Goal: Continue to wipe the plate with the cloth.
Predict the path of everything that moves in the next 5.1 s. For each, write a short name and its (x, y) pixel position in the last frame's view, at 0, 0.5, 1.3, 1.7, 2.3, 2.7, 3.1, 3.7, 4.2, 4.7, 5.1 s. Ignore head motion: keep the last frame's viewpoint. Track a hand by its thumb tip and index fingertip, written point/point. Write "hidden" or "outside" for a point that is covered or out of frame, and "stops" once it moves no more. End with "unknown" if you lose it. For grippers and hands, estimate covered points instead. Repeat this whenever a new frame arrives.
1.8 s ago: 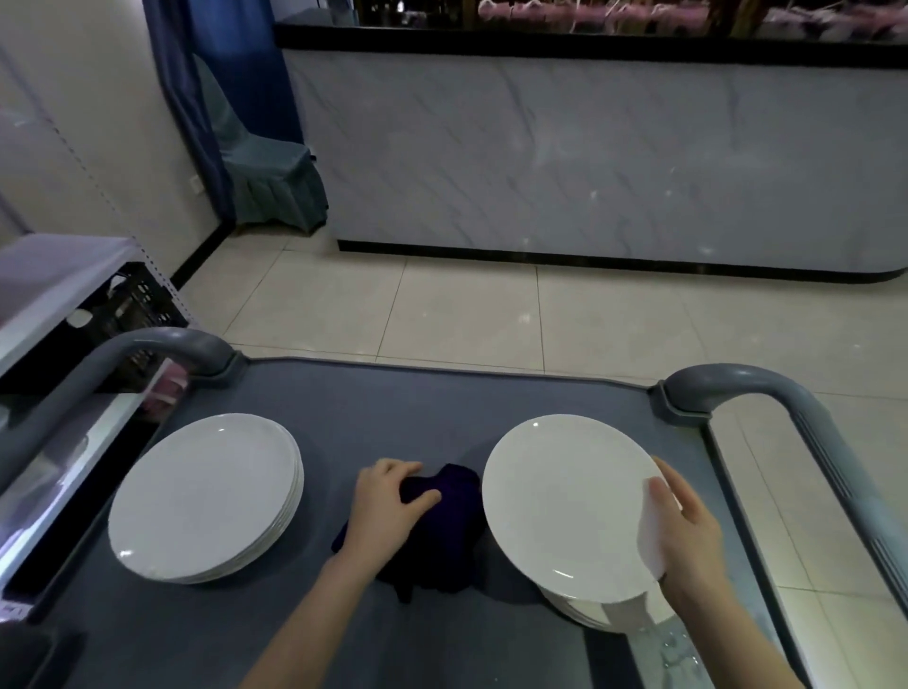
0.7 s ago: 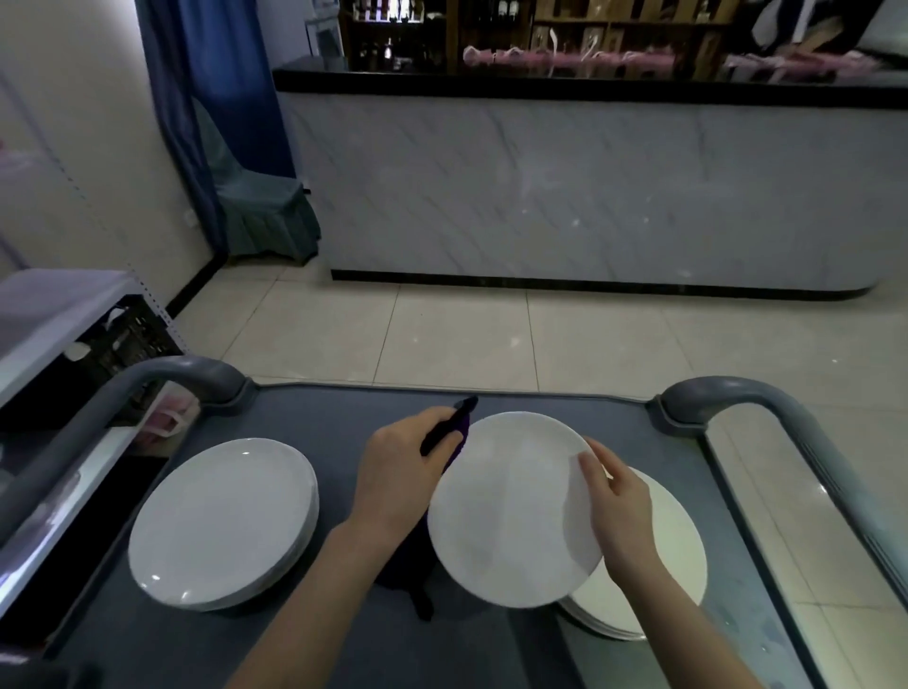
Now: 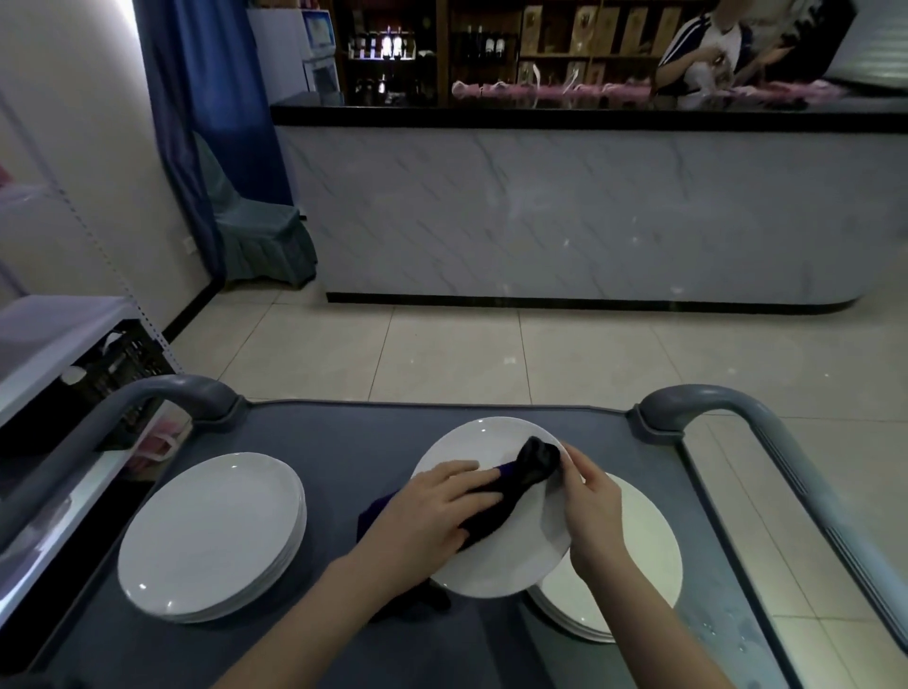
white round plate: (492, 507) (496, 506) (490, 491) (481, 487) (504, 466) (462, 477) (489, 478) (472, 515) (496, 534) (488, 521) (498, 549)
dark purple cloth: (451, 523) (435, 521) (433, 527) (433, 524) (433, 536) (442, 527) (424, 531) (417, 516) (420, 558) (406, 562) (413, 569)
left hand: (456, 522)/(498, 495) (464, 496)/(467, 436) (470, 485)/(465, 429) (505, 530)/(519, 477) (482, 519)/(490, 456) (520, 489)/(534, 432) (464, 505)/(474, 447) (486, 461)/(480, 399) (470, 462)/(451, 460) (424, 447)/(424, 439) (459, 465)/(437, 474)
right hand: (559, 449)/(542, 440) (561, 444)/(546, 432) (566, 437)/(550, 427) (563, 440)/(544, 434) (587, 417)/(571, 407) (544, 437)/(520, 436) (568, 420)/(548, 412) (517, 459)/(500, 450) (501, 461)/(479, 447) (542, 451)/(532, 433) (497, 454)/(483, 447)

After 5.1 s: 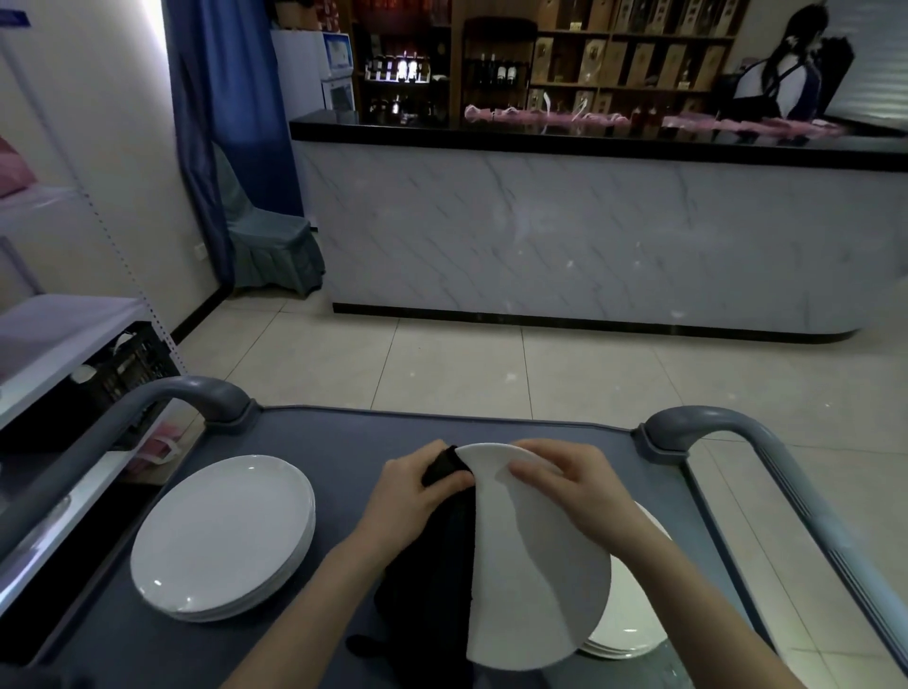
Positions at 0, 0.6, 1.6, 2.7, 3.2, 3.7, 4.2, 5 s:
white round plate: (511, 555) (504, 573) (482, 496) (479, 524) (484, 563) (483, 531) (465, 479) (471, 493)
dark purple cloth: (427, 572) (411, 581) (425, 572) (407, 571) (385, 587) (405, 581) (426, 581) (419, 577)
left hand: (473, 473)/(451, 481) (480, 480)/(463, 490) (416, 452)/(411, 472) (423, 453)/(409, 469) (451, 475)/(428, 486) (431, 465)/(407, 479) (398, 462)/(396, 477) (410, 464)/(403, 474)
right hand: (512, 463)/(498, 456) (487, 476)/(513, 492) (552, 441)/(540, 473) (513, 431)/(503, 447) (468, 461)/(505, 484) (514, 443)/(542, 479) (543, 433)/(542, 483) (531, 430)/(537, 474)

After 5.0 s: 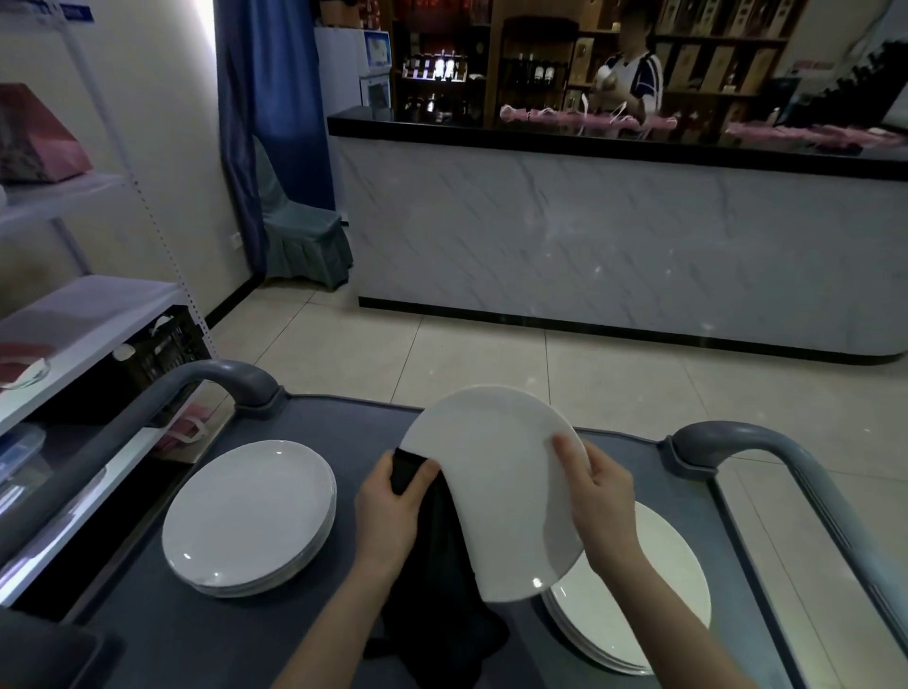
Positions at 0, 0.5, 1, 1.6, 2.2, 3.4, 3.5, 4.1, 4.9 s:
white round plate: (494, 493) (488, 463) (510, 543) (506, 515) (484, 450) (498, 476) (502, 477) (509, 475) (523, 455)
dark purple cloth: (438, 572) (446, 566) (422, 572) (429, 563) (482, 579) (437, 545) (440, 551) (435, 496) (447, 509)
left hand: (434, 460)/(427, 469) (419, 442)/(417, 458) (470, 464)/(441, 474) (459, 453)/(432, 462) (443, 486)/(423, 498) (405, 427)/(411, 425) (462, 434)/(467, 417) (497, 449)/(489, 400) (503, 509)/(491, 448)
right hand: (558, 435)/(562, 479) (563, 414)/(581, 471) (500, 445)/(546, 469) (537, 436)/(543, 466) (563, 444)/(541, 469) (517, 481)/(508, 486) (517, 481)/(505, 485) (551, 462)/(523, 458) (569, 447)/(543, 444)

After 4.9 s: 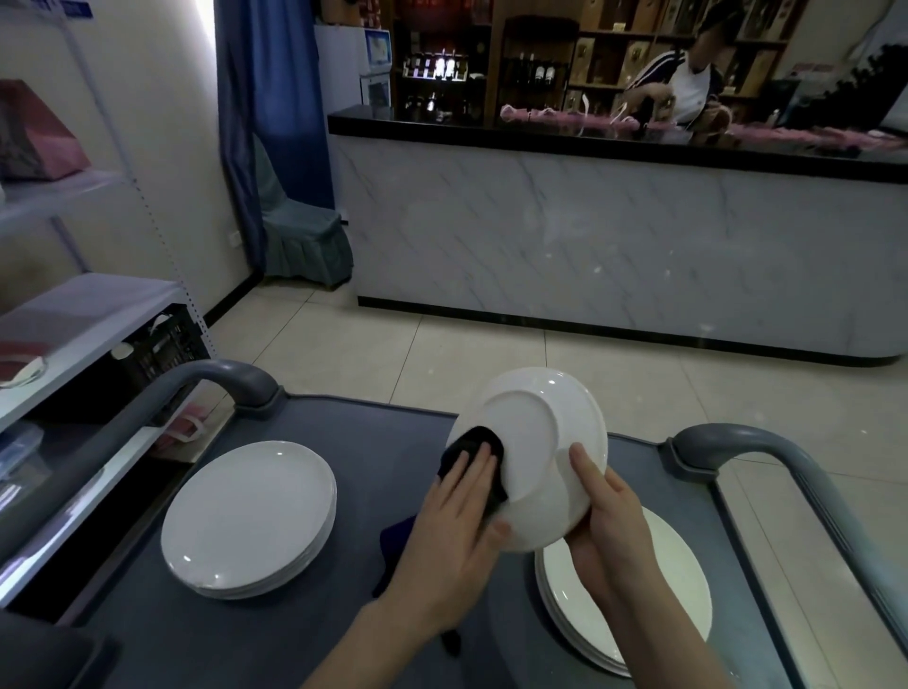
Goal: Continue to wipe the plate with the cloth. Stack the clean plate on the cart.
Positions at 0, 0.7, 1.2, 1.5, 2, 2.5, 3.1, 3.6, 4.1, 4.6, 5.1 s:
white round plate: (526, 459) (532, 467) (531, 474) (473, 440) (338, 473) (261, 496) (253, 511) (244, 511) stops
dark purple cloth: (448, 511) (446, 521) (441, 540) (437, 558) stops
white round plate: (627, 585) (627, 585) (627, 585) (627, 585) (627, 585) (627, 585) (627, 585) (627, 585) (627, 585) (611, 582) (608, 576)
left hand: (505, 513)/(493, 451) (530, 529)/(517, 462) (489, 495)/(479, 446) (404, 448)/(416, 435) (263, 488)/(252, 454) (183, 519)/(173, 483) (169, 534)/(166, 500) (259, 501)/(265, 479) (510, 534)/(515, 522) (556, 571)/(551, 540) (549, 577)/(548, 543)
right hand: (572, 451)/(546, 446) (572, 459)/(550, 457) (554, 462)/(538, 484) (492, 476)/(479, 459) (341, 553)/(310, 510) (335, 487)/(326, 473) (320, 497)/(317, 476) (384, 489)/(376, 486) (611, 548)/(614, 534) (680, 601)/(696, 562) (680, 588)/(688, 556)

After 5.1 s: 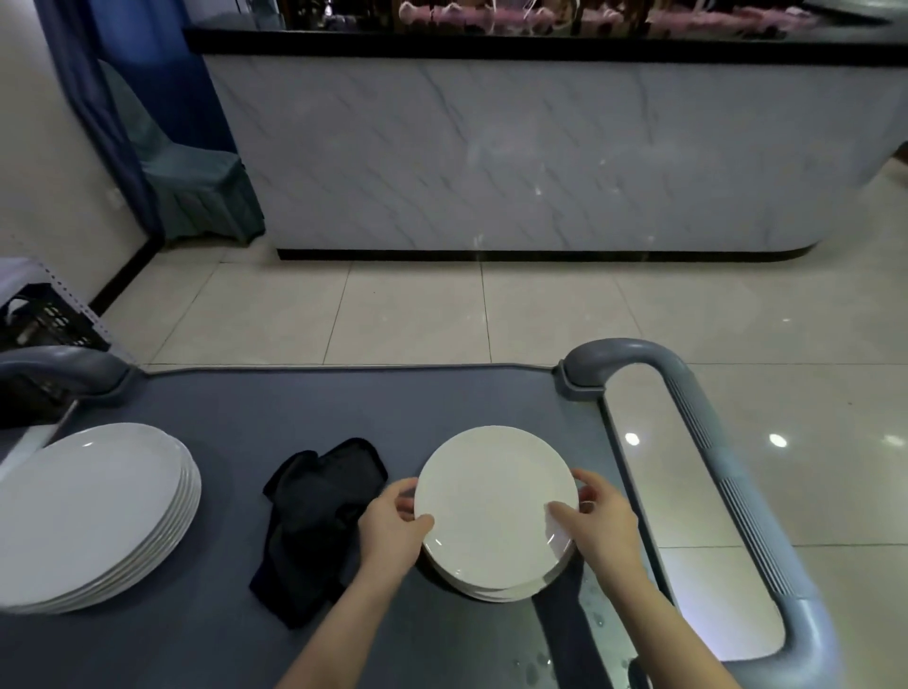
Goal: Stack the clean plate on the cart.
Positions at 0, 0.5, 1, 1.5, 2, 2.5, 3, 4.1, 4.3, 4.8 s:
dark purple cloth: (315, 526) (315, 526) (301, 537) (270, 513) (305, 500) (313, 491) (289, 491) (279, 501) (264, 512) (265, 550)
white round plate: (497, 506) (467, 464) (418, 479) (403, 476) (376, 480) (389, 478) (385, 453) (362, 474) (347, 480) (364, 537)
left hand: (423, 522)/(424, 488) (375, 463)/(369, 435) (311, 484)/(302, 476) (268, 417)/(255, 419) (362, 487)/(391, 494) (367, 546)/(400, 471) (340, 476)/(340, 402) (364, 449)/(344, 383) (320, 443)/(300, 380) (325, 453)/(317, 449)
right hand: (551, 510)/(563, 476) (528, 451)/(520, 428) (472, 442)/(462, 421) (453, 433)/(442, 411) (422, 431)/(415, 410) (443, 433)/(432, 414) (448, 399)/(426, 391) (384, 422)/(364, 405) (394, 416)/(378, 398) (333, 445)/(305, 436)

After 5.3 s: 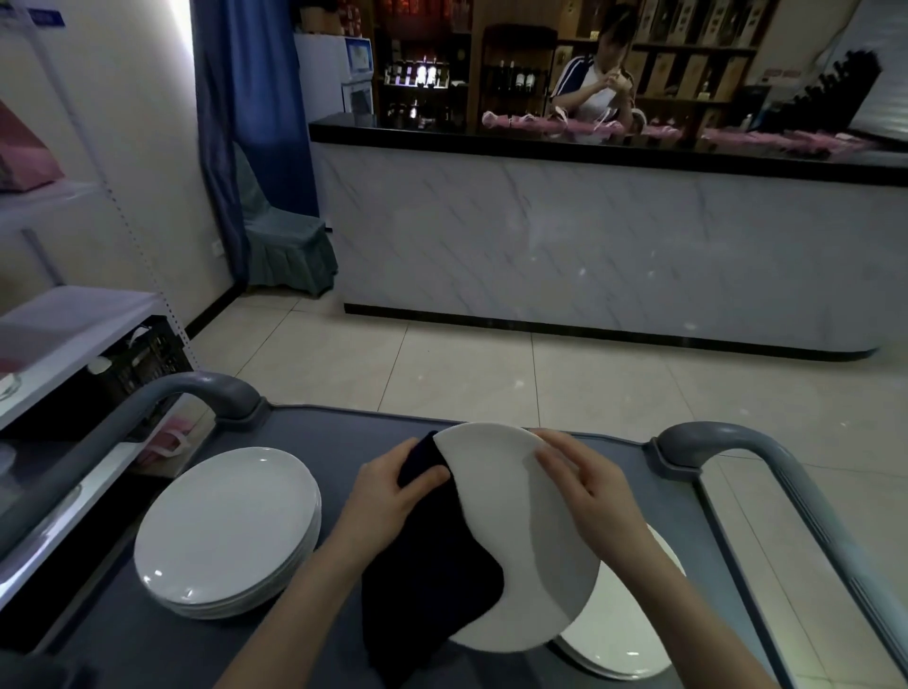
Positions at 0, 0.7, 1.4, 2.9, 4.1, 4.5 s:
dark purple cloth: (427, 565) (427, 573) (430, 588) (434, 572) (424, 570) (440, 576)
white round plate: (501, 537) (501, 563) (502, 593) (498, 575) (496, 556) (481, 519)
left hand: (446, 467)/(437, 470) (454, 472)/(444, 487) (477, 501)/(462, 509) (451, 480)/(449, 494) (456, 475)/(448, 478) (413, 487)/(412, 497)
right hand: (538, 450)/(521, 436) (512, 471)/(518, 473) (498, 483)/(517, 518) (490, 465)/(517, 500) (492, 467)/(497, 471) (549, 461)/(556, 510)

